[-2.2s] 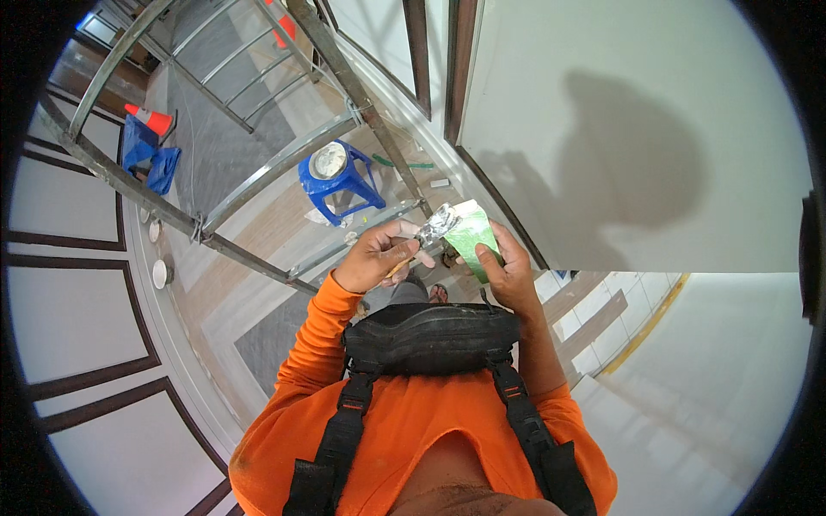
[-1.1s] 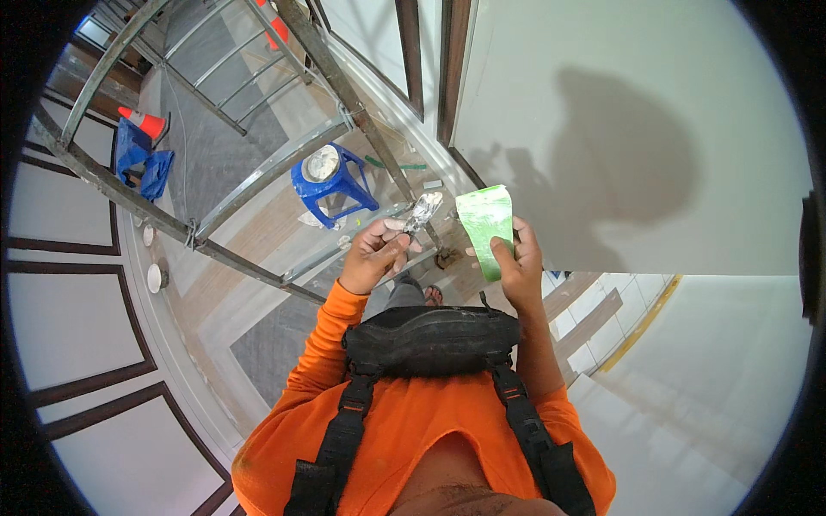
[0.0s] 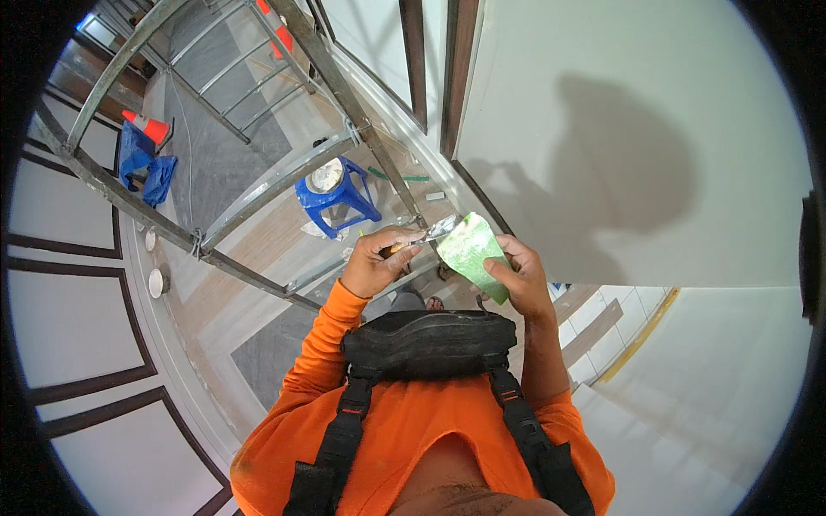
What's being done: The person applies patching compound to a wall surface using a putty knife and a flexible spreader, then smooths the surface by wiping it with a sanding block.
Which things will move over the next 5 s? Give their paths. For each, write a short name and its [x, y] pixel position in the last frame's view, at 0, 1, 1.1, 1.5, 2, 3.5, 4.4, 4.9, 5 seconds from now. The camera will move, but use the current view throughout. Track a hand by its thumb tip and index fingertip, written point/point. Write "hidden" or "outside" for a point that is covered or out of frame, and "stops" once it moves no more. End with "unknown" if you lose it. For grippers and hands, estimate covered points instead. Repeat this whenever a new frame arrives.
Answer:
small metal putty knife: [429, 235] [261, 130] [264, 130] [268, 130] [272, 128] stops
green flexible plastic spreader: [475, 255] [512, 92] [515, 77] [518, 82] outside outside outside stops
left hand: [416, 253]/[421, 237] [261, 142]/[269, 136] [262, 141]/[270, 135] [265, 141]/[273, 135] stops
right hand: [488, 259]/[481, 243] [539, 90]/[508, 77] [542, 74]/[510, 61] [544, 73]/[518, 59] [525, 2]/outside outside [522, 11]/outside stops

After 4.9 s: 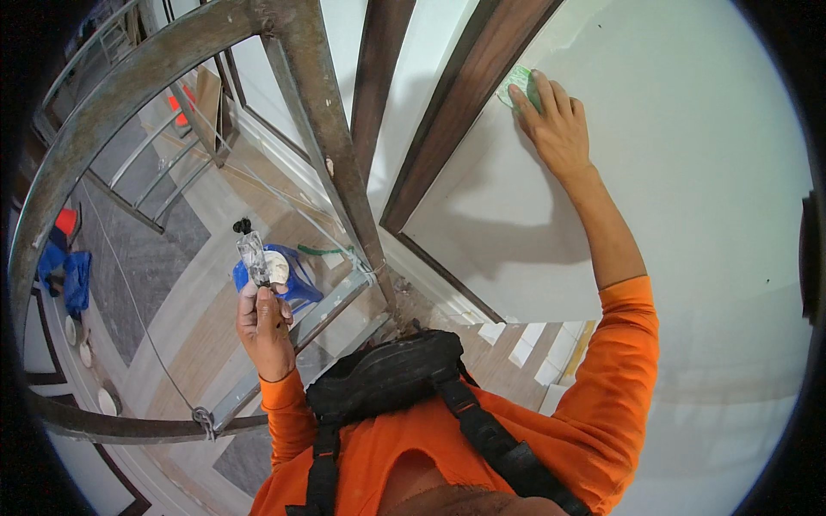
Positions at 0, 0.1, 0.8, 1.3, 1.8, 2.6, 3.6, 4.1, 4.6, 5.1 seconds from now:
small metal putty knife: [259, 272] [259, 272] [260, 273] [263, 271] [262, 272] [266, 273] [270, 272] [328, 278] [433, 266] [427, 260]
green flexible plastic spreader: [519, 89] [519, 89] [520, 84] [533, 85] [529, 75] [526, 85] [530, 69] [515, 210] [499, 273] [487, 271]
left hand: [263, 294]/[263, 277] [262, 294]/[264, 277] [262, 294]/[264, 279] [267, 292]/[270, 278] [265, 293]/[268, 279] [269, 294]/[271, 277] [271, 293]/[274, 277] [323, 302]/[328, 283] [421, 283]/[428, 257] [414, 272]/[422, 252]
right hand: [524, 113]/[517, 89] [525, 112]/[519, 89] [526, 110]/[519, 87] [539, 113]/[528, 87] [537, 101]/[528, 76] [532, 111]/[533, 96] [538, 100]/[533, 76] [519, 197]/[502, 184] [535, 259]/[490, 243] [508, 265]/[475, 262]

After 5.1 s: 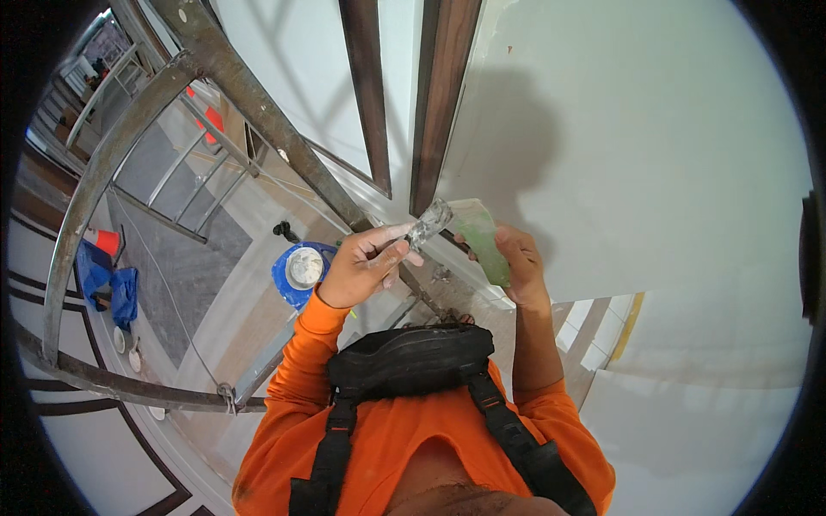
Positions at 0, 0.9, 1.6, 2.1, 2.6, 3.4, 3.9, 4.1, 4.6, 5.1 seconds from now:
small metal putty knife: [418, 233] [433, 226] [428, 229] [406, 228] [311, 260] [321, 259] [322, 261] [321, 262] [325, 263] [328, 265]
green flexible plastic spreader: [480, 240] [472, 224] [491, 247] [508, 242] [505, 59] [503, 31] [499, 26] [505, 25] [501, 63] [481, 92]
left hand: [404, 245]/[415, 227] [410, 240]/[425, 221] [423, 238]/[431, 223] [406, 244]/[410, 222] [312, 276]/[311, 262] [319, 276]/[323, 263] [320, 276]/[328, 266] [319, 277]/[326, 265] [324, 278]/[329, 266] [325, 281]/[330, 260]
right hand: [500, 231]/[470, 233] [492, 230]/[480, 217] [518, 220]/[482, 226] [542, 232]/[511, 222] [516, 87]/[504, 57] [518, 55]/[501, 31] [515, 51]/[500, 27] [517, 53]/[509, 34] [511, 89]/[498, 65] [482, 117]/[483, 81]

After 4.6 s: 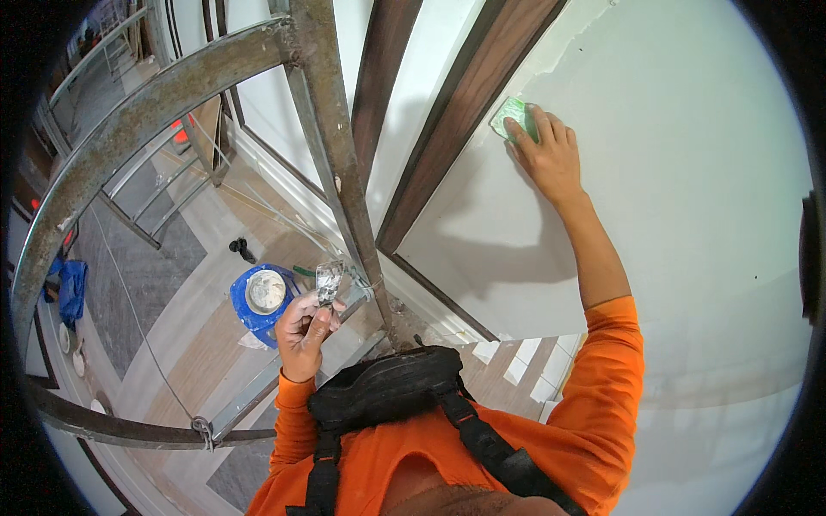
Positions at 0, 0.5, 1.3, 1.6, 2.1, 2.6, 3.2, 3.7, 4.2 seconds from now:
small metal putty knife: [325, 295] [331, 299] [410, 269] [414, 274] [405, 275] [383, 283] [315, 283] [323, 289] [327, 292]
green flexible plastic spreader: [514, 120] [499, 147] [470, 268] [453, 265] [467, 286] [505, 266] [503, 120] [503, 115] [502, 113]
left hand: [325, 312]/[329, 299] [328, 315]/[332, 293] [395, 290]/[406, 256] [395, 295]/[409, 262] [402, 289]/[409, 270] [379, 302]/[387, 281] [316, 306]/[313, 282] [322, 307]/[322, 288] [326, 309]/[328, 292]
right hand: [517, 145]/[512, 122] [497, 171]/[503, 137] [487, 264]/[453, 259] [470, 270]/[448, 261] [497, 262]/[453, 262] [532, 255]/[500, 236] [507, 144]/[507, 121] [511, 139]/[506, 119] [510, 136]/[501, 113]

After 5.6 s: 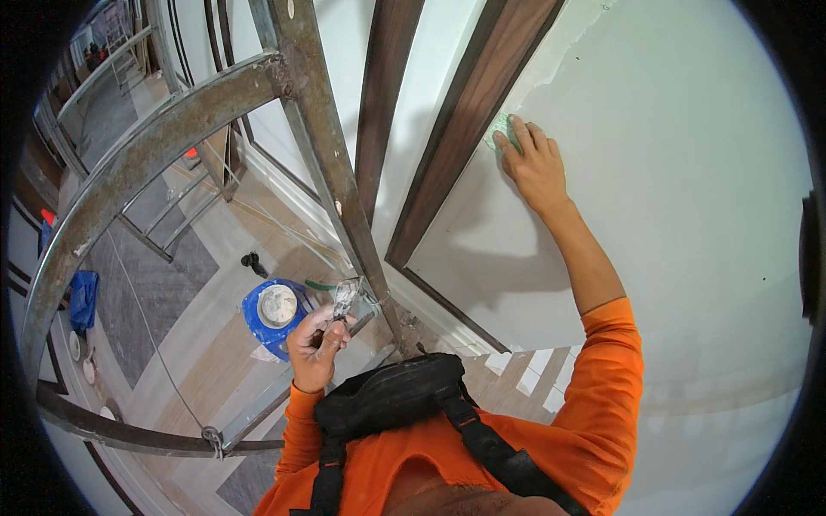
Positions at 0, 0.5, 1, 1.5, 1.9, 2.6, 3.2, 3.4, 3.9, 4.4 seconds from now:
small metal putty knife: [341, 310] [340, 309] [343, 310] [340, 310] [342, 312] [337, 311] [333, 305] [334, 306] [412, 294] [426, 301]
green flexible plastic spreader: [502, 132] [504, 133] [521, 114] [516, 120] [506, 127] [513, 220] [477, 265] [477, 257] [474, 288] [473, 299]
left hand: [339, 325]/[341, 309] [336, 328]/[338, 311] [340, 328]/[344, 314] [337, 326]/[342, 315] [341, 326]/[347, 316] [336, 324]/[343, 310] [329, 322]/[332, 304] [331, 325]/[334, 304] [399, 314]/[408, 285] [410, 322]/[420, 296]
right hand: [510, 154]/[503, 135] [512, 160]/[506, 143] [529, 137]/[521, 116] [525, 146]/[520, 127] [515, 149]/[510, 132] [539, 202]/[507, 196] [489, 271]/[474, 241] [489, 266]/[479, 241] [479, 298]/[468, 285] [473, 314]/[464, 300]

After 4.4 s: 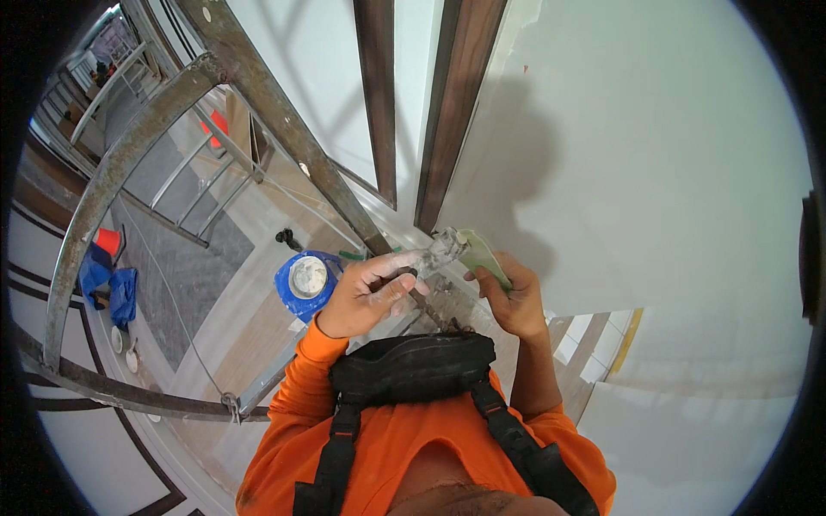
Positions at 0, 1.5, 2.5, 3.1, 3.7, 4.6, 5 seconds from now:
small metal putty knife: [426, 259] [418, 256] [421, 274] [307, 269] [311, 265] stops
green flexible plastic spreader: [481, 257] [496, 257] [486, 283] [503, 238] [636, 32] hidden hidden
left hand: [409, 281]/[421, 255] [409, 277]/[414, 250] [420, 285]/[428, 265] [311, 291]/[305, 268] stops
right hand: [481, 273]/[472, 258] [502, 266]/[503, 248] [496, 296]/[488, 272] [538, 229]/[495, 216] [675, 29]/[621, 7] unknown

